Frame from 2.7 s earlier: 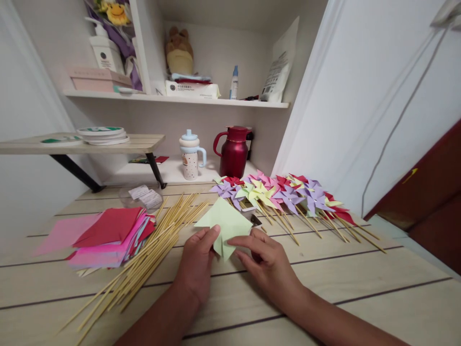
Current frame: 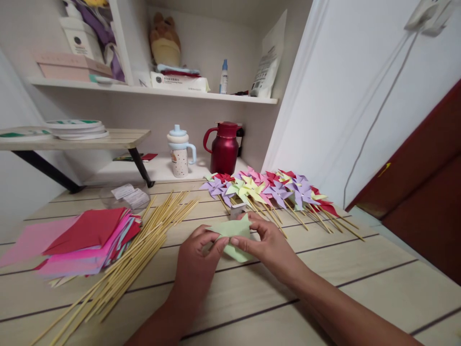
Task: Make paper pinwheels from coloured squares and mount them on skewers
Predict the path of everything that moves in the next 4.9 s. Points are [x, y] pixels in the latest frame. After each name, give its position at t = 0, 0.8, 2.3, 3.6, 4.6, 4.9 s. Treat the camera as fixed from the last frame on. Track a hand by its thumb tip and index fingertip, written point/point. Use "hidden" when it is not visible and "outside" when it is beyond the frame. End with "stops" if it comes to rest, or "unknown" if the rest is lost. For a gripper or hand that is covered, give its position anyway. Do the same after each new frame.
light green paper pinwheel: [232, 236] [232, 235] [216, 220] [202, 221] [210, 224] [211, 224]
left hand: [225, 237]/[226, 245] [224, 233]/[223, 233] [215, 227]/[217, 225] [202, 223]/[205, 222] [210, 226]/[218, 228] [213, 229]/[217, 231]
right hand: [231, 239]/[233, 238] [232, 235]/[232, 237] [218, 225]/[217, 224] [223, 240]/[208, 236] [219, 232]/[221, 238] [219, 232]/[223, 240]

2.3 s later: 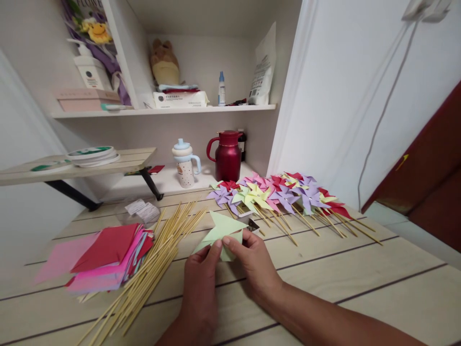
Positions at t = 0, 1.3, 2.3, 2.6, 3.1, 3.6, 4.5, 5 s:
light green paper pinwheel: [223, 234] [210, 235] [218, 237] [218, 237] [219, 238] [219, 238] [222, 240] [227, 251]
left hand: [222, 241]/[225, 237] [210, 237]/[213, 235] [218, 240]/[225, 240] [221, 242]/[225, 244] [219, 241]/[223, 248] [220, 242]/[223, 250] [222, 244]/[222, 242] [228, 254]/[233, 251]
right hand: [225, 239]/[224, 237] [232, 253]/[217, 250] [227, 245]/[229, 251] [227, 244]/[232, 253] [227, 243]/[235, 252] [227, 245]/[232, 254] [233, 236]/[233, 212] [232, 246]/[231, 247]

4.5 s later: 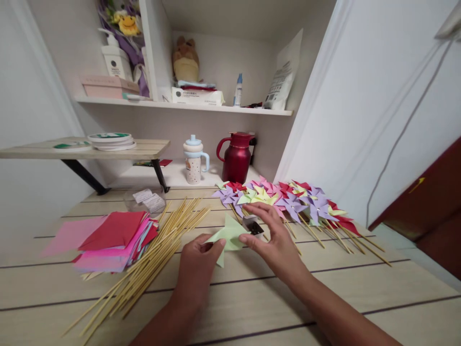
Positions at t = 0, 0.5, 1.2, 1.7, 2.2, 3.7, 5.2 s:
light green paper pinwheel: [228, 235] [233, 247] [250, 224] [243, 236] [240, 240] [214, 233] [226, 235]
left hand: [227, 239]/[227, 238] [233, 250]/[238, 248] [216, 223]/[209, 216] [245, 241]/[241, 231] [239, 240]/[238, 226] [214, 229]/[217, 228] [227, 238]/[226, 250]
right hand: [240, 233]/[242, 209] [238, 243]/[237, 244] [252, 221]/[248, 219] [245, 232]/[243, 232] [241, 235]/[241, 234] [244, 243]/[237, 226] [236, 242]/[237, 248]

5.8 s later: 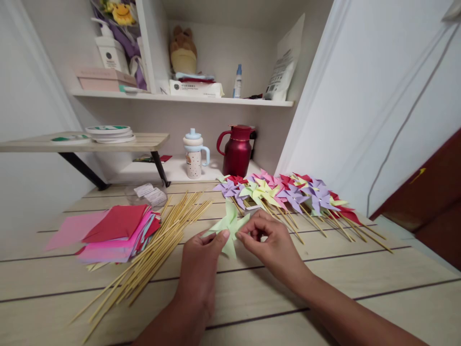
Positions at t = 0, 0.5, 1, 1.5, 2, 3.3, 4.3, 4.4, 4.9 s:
light green paper pinwheel: [230, 227] [231, 228] [230, 229] [228, 226] [231, 228] [233, 230] [240, 231] [240, 225] [247, 218]
left hand: [232, 229]/[232, 239] [234, 231]/[233, 236] [234, 231]/[233, 243] [231, 228]/[233, 232] [233, 232]/[234, 232] [235, 233]/[235, 232] [239, 230]/[231, 223] [238, 226]/[223, 211] [242, 223]/[238, 219]
right hand: [243, 234]/[243, 240] [243, 236]/[243, 243] [241, 235]/[242, 241] [238, 230]/[239, 236] [240, 234]/[241, 242] [241, 228]/[243, 206] [240, 235]/[247, 240] [242, 230]/[245, 232] [249, 225]/[248, 225]

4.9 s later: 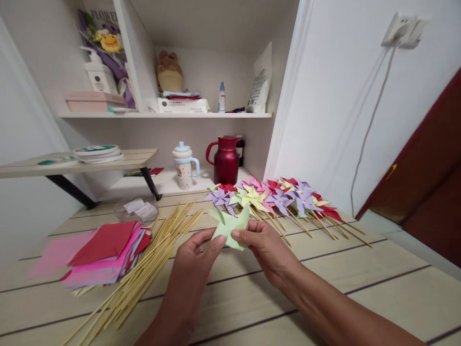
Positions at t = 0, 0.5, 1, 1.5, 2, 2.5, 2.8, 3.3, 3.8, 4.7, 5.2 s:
light green paper pinwheel: [231, 228] [229, 235] [227, 238] [226, 237] [229, 237] [229, 237] [229, 237] [223, 237] [226, 238] [228, 239] [230, 237]
left hand: [226, 233]/[224, 228] [223, 236]/[223, 233] [223, 240]/[224, 243] [224, 241]/[224, 244] [229, 241]/[230, 238] [229, 241]/[228, 237] [228, 240]/[228, 237] [223, 240]/[223, 233] [225, 243]/[226, 234] [226, 243]/[227, 239] [228, 237]/[229, 230]
right hand: [233, 234]/[233, 234] [230, 240]/[233, 241] [227, 243]/[231, 244] [226, 244]/[233, 245] [228, 242]/[231, 241] [229, 243]/[231, 241] [229, 242]/[229, 241] [230, 237]/[231, 246] [227, 243]/[226, 239] [228, 244]/[227, 242] [230, 239]/[228, 235]

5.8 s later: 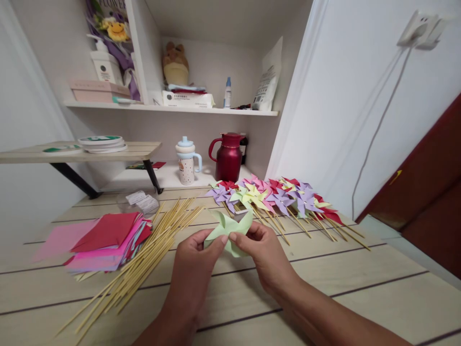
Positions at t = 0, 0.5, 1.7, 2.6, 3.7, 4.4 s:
light green paper pinwheel: [230, 232] [230, 232] [204, 222] [205, 224] [203, 224] [207, 225]
left hand: [228, 234]/[227, 228] [229, 236]/[227, 228] [202, 226]/[200, 221] [205, 226]/[202, 222] [205, 227]/[202, 224] [209, 227]/[207, 226]
right hand: [229, 234]/[229, 231] [228, 236]/[228, 232] [259, 202]/[258, 207] [246, 226]/[241, 229] [232, 280]/[231, 286] [232, 290]/[234, 283]

